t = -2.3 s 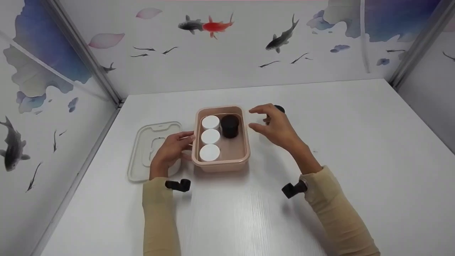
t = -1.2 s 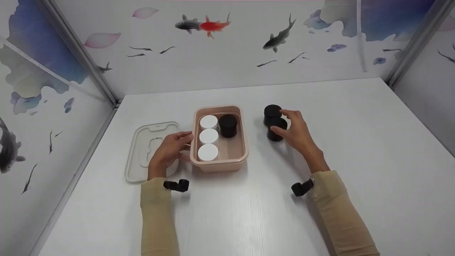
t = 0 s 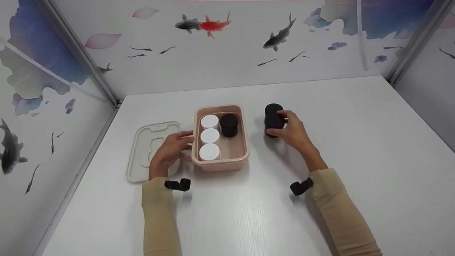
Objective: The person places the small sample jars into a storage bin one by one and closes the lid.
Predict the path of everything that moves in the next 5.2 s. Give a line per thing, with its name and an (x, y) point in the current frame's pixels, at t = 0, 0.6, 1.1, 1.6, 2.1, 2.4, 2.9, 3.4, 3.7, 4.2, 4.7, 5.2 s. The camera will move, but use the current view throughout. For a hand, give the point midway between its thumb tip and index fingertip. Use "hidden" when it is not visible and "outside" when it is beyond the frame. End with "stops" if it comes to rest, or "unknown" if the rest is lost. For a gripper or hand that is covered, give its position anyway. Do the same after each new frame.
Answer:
small black jar: (274, 125) (262, 118) (241, 122) (229, 128) (227, 132) (226, 135) (226, 137) stops
right hand: (276, 122) (263, 117) (241, 120) (229, 126) (228, 131) (230, 134) (232, 136) (227, 134) (227, 126) (252, 106) (272, 102) (280, 105)

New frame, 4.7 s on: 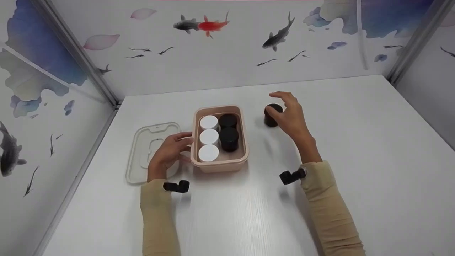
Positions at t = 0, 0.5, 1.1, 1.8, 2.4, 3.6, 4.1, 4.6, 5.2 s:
small black jar: (272, 114) (272, 114) (273, 114) (271, 117) (265, 111) (250, 104) (239, 116) (227, 136) (226, 147)
right hand: (271, 102) (279, 105) (279, 113) (275, 115) (269, 110) (254, 103) (240, 115) (228, 136) (229, 147)

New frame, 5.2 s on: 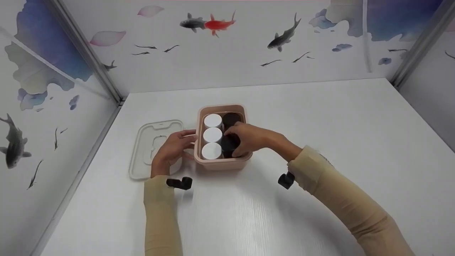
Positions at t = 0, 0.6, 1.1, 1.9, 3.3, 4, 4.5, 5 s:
white plastic bin lid: (156, 149) (156, 149) (156, 149) (156, 149) (159, 148) (157, 149) (159, 150) (177, 154)
left hand: (203, 134) (203, 134) (204, 134) (172, 136) (136, 170) (133, 162) (141, 158) (160, 159)
right hand: (233, 146) (234, 150) (234, 149) (201, 140) (186, 163) (182, 162) (176, 139) (175, 127)

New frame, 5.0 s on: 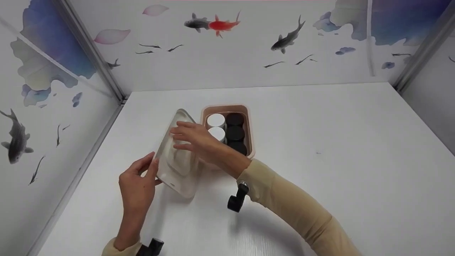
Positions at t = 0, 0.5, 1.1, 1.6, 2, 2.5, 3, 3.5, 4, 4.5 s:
white plastic bin lid: (178, 154) (177, 143) (190, 141) (191, 140) (196, 135) (206, 131) (215, 128) (221, 126) (225, 127) (226, 130)
left hand: (161, 157) (174, 160) (184, 157) (177, 154) (179, 145) (185, 135) (195, 129) (200, 127) (203, 126) (207, 127)
right hand: (178, 127) (179, 125) (194, 127) (206, 122) (218, 118) (234, 115) (243, 117) (247, 116) (250, 116) (252, 118)

